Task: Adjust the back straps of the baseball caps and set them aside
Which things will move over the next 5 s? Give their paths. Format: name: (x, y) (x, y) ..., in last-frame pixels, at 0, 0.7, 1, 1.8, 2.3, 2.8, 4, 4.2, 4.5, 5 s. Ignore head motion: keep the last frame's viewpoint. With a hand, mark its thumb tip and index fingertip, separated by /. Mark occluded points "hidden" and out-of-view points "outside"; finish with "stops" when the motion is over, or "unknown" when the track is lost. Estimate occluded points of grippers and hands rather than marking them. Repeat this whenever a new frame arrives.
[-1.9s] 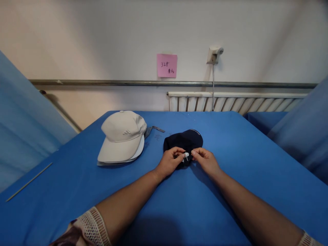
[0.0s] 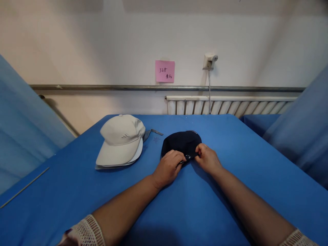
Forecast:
navy baseball cap: (181, 144) (184, 147) (183, 148) (184, 150) (189, 152) (191, 154) (187, 155) (182, 158) (178, 156) (177, 156)
left hand: (182, 163)/(187, 162) (179, 159)/(180, 162) (172, 152)/(172, 155) (172, 148)/(170, 156) (174, 149)/(173, 157) (176, 153)/(175, 153) (176, 148)/(179, 149) (167, 145)/(170, 146) (162, 145)/(164, 145) (162, 145)/(164, 146)
right hand: (198, 156)/(195, 153) (192, 162)/(191, 160) (190, 162)/(191, 163) (189, 159)/(195, 162) (199, 148)/(203, 156) (206, 147)/(208, 156) (194, 155)/(195, 162) (199, 149)/(197, 153) (187, 158)/(192, 158) (187, 160)/(191, 161)

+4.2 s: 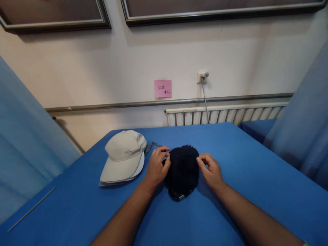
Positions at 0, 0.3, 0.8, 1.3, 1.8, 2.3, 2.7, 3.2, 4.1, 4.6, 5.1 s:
navy baseball cap: (183, 170) (180, 168) (179, 168) (177, 171) (173, 172) (170, 168) (173, 156) (210, 130) (230, 129) (232, 130) (233, 135)
left hand: (168, 158)/(171, 158) (164, 158)/(166, 158) (164, 158)/(166, 158) (162, 157)/(164, 158) (167, 163)/(168, 158) (166, 150)/(169, 148) (161, 138)/(164, 134) (200, 114)/(205, 112) (189, 166)/(192, 168) (188, 170)/(192, 170) (187, 178)/(191, 175)
right hand: (199, 160)/(198, 164) (188, 170)/(193, 170) (189, 172)/(194, 172) (192, 167)/(196, 173) (188, 172)/(193, 179) (197, 153)/(196, 158) (200, 157)/(205, 159) (222, 144)/(226, 145) (242, 138)/(240, 139) (241, 141)/(246, 143) (222, 156)/(227, 154)

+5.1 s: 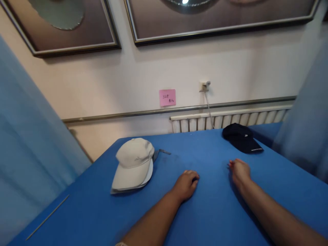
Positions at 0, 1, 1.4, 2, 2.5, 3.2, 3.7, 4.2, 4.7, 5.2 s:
beige baseball cap: (134, 161) (135, 159) (135, 160) (143, 159) (148, 158) (179, 162) (182, 163) (193, 155) stops
left hand: (197, 183)/(201, 181) (130, 163)/(119, 165) (136, 164)/(123, 166) (140, 166)/(126, 159) (146, 167)/(138, 156) (165, 171)/(165, 167) (159, 166)/(159, 160) (185, 156)/(185, 155) (182, 156)/(184, 153) (178, 156)/(177, 155)
right hand: (230, 161)/(235, 159) (193, 183)/(190, 182) (193, 184)/(190, 183) (192, 184)/(190, 184) (192, 184)/(190, 184) (200, 169)/(198, 162) (199, 164)/(196, 164) (206, 158)/(203, 155) (203, 161)/(205, 159) (213, 156)/(215, 156)

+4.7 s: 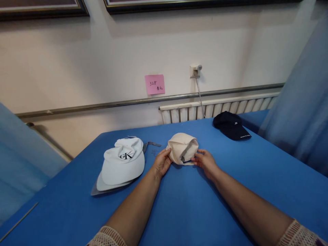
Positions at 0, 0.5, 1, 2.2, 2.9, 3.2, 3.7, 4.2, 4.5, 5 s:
left hand: (172, 149)/(174, 146) (167, 149)/(166, 148) (163, 150)/(161, 145) (182, 175)/(187, 170) (183, 175)/(186, 171) (186, 176)/(187, 172) (187, 175)/(186, 176) (186, 175)/(189, 175) stops
right hand: (193, 153)/(195, 150) (203, 147)/(205, 146) (199, 149)/(201, 147) (193, 164)/(191, 162) (196, 167)/(190, 163) (195, 169)/(191, 165) (194, 168)/(189, 165) (195, 168)/(190, 166) stops

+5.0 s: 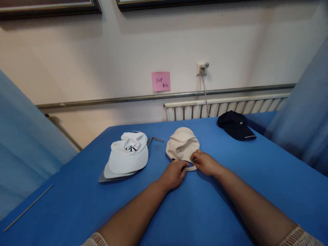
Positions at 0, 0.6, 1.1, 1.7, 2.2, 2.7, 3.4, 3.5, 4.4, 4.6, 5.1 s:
left hand: (186, 171)/(191, 168) (188, 168)/(189, 169) (185, 163)/(185, 165) (186, 163)/(187, 168) (185, 163)/(187, 167) (185, 161)/(186, 165) (183, 161)/(184, 161) (183, 160)/(183, 161) (184, 161)/(184, 164) stops
right hand: (197, 164)/(192, 163) (195, 162)/(192, 161) (190, 164)/(189, 161) (190, 164)/(189, 162) (191, 164)/(189, 162) (191, 164)/(187, 161) (190, 163)/(188, 159) (190, 163)/(188, 160) (190, 164)/(187, 162) stops

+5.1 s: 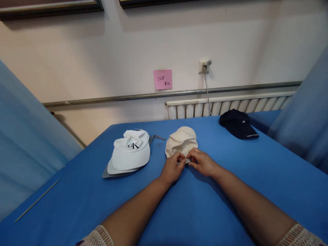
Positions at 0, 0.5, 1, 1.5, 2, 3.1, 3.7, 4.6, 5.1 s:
right hand: (190, 163)/(188, 161) (190, 164)/(188, 160) (190, 164)/(189, 162) (189, 162)/(188, 160) (188, 165)/(187, 162) (193, 148)/(193, 151) (191, 156)/(193, 158) (188, 158)/(188, 155) (188, 154)/(189, 156)

